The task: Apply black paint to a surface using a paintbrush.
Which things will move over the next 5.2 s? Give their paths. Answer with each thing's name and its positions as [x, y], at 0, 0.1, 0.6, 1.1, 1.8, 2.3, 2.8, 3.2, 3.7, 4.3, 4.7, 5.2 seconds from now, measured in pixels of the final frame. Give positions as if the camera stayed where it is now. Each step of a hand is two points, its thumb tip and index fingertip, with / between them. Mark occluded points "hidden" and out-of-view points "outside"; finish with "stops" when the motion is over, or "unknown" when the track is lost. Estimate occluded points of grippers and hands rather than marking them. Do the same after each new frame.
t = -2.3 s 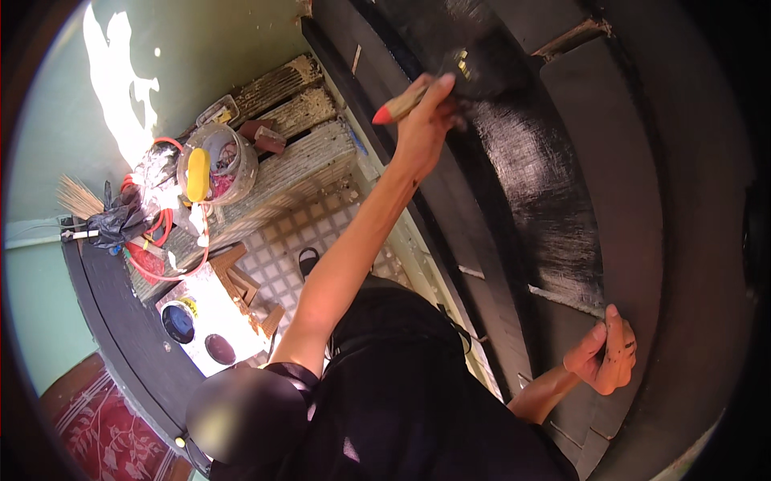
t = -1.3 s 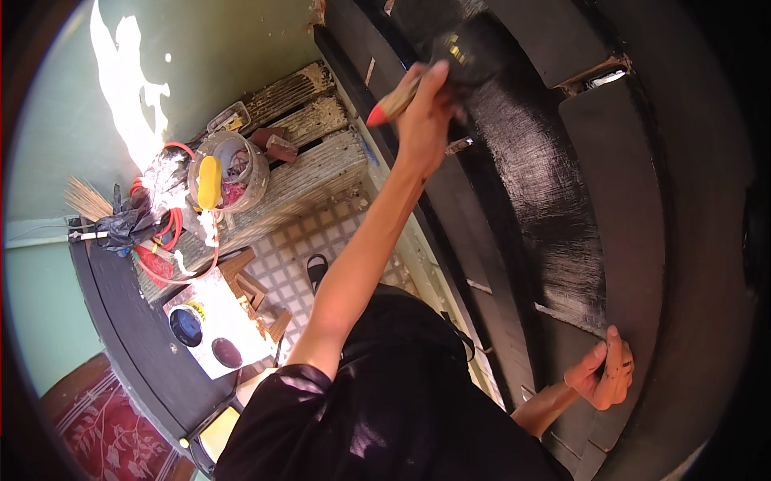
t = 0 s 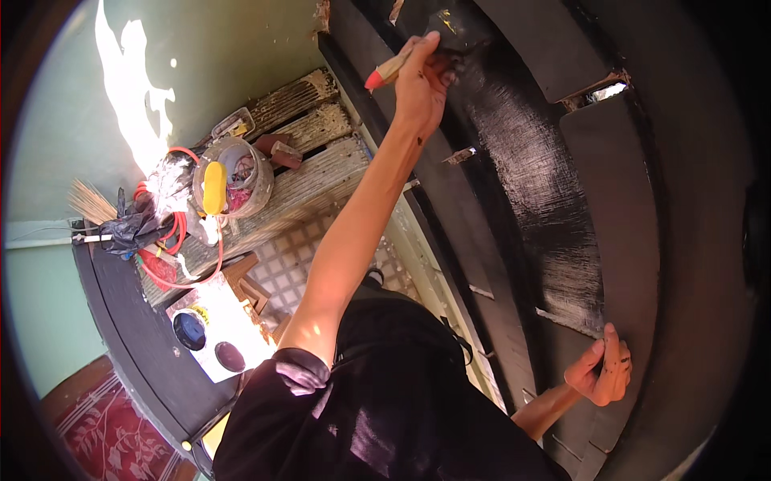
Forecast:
paintbrush with red-tipped wooden handle: [425, 47] [428, 62] [417, 42] [393, 38] [323, 131] [310, 150] [395, 18] [393, 39] [393, 25] [372, 42] [386, 24] [374, 29]
left hand: [425, 46]/[431, 49] [427, 61]/[428, 66] [414, 41]/[416, 47] [398, 34]/[400, 40] [314, 131]/[319, 132] [302, 141]/[321, 143] [383, 11]/[408, 13] [387, 36]/[399, 43] [387, 18]/[403, 22] [371, 33]/[381, 37] [381, 21]/[391, 26] [370, 26]/[379, 32]
right hand: [608, 339]/[618, 323] [608, 343]/[618, 326] [608, 342]/[619, 326] [607, 343]/[618, 327] [611, 336]/[623, 322] [589, 287]/[600, 267] [586, 213]/[596, 176] [579, 215]/[592, 178] [584, 199]/[592, 174] [581, 198]/[588, 169] [582, 202]/[589, 173] [584, 205]/[591, 176]

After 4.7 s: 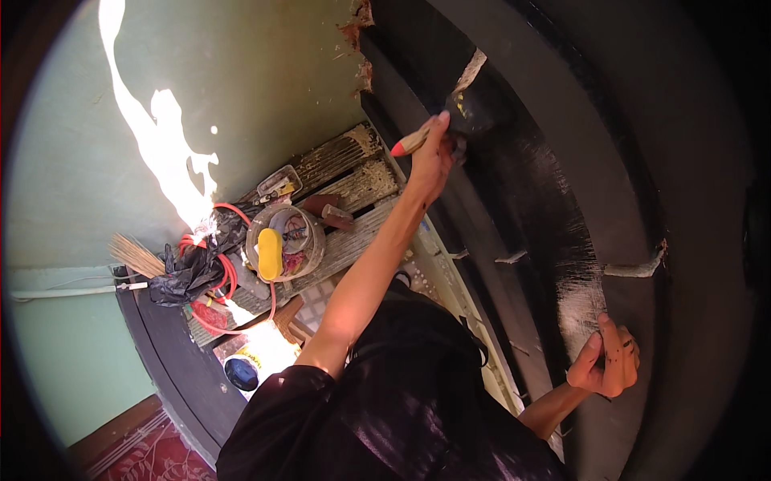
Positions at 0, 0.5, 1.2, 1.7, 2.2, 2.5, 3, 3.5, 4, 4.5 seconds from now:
paintbrush with red-tipped wooden handle: [446, 123] [433, 126] [433, 132] [425, 120] [426, 125] [440, 127] [449, 177] [436, 190] [462, 174] [467, 174]
left hand: [440, 119]/[450, 124] [429, 123]/[438, 128] [448, 123]/[442, 142] [437, 106]/[431, 128] [441, 113]/[435, 137] [449, 113]/[450, 140] [448, 170]/[453, 186] [441, 180]/[442, 196] [478, 162]/[470, 178] [465, 169]/[477, 176]

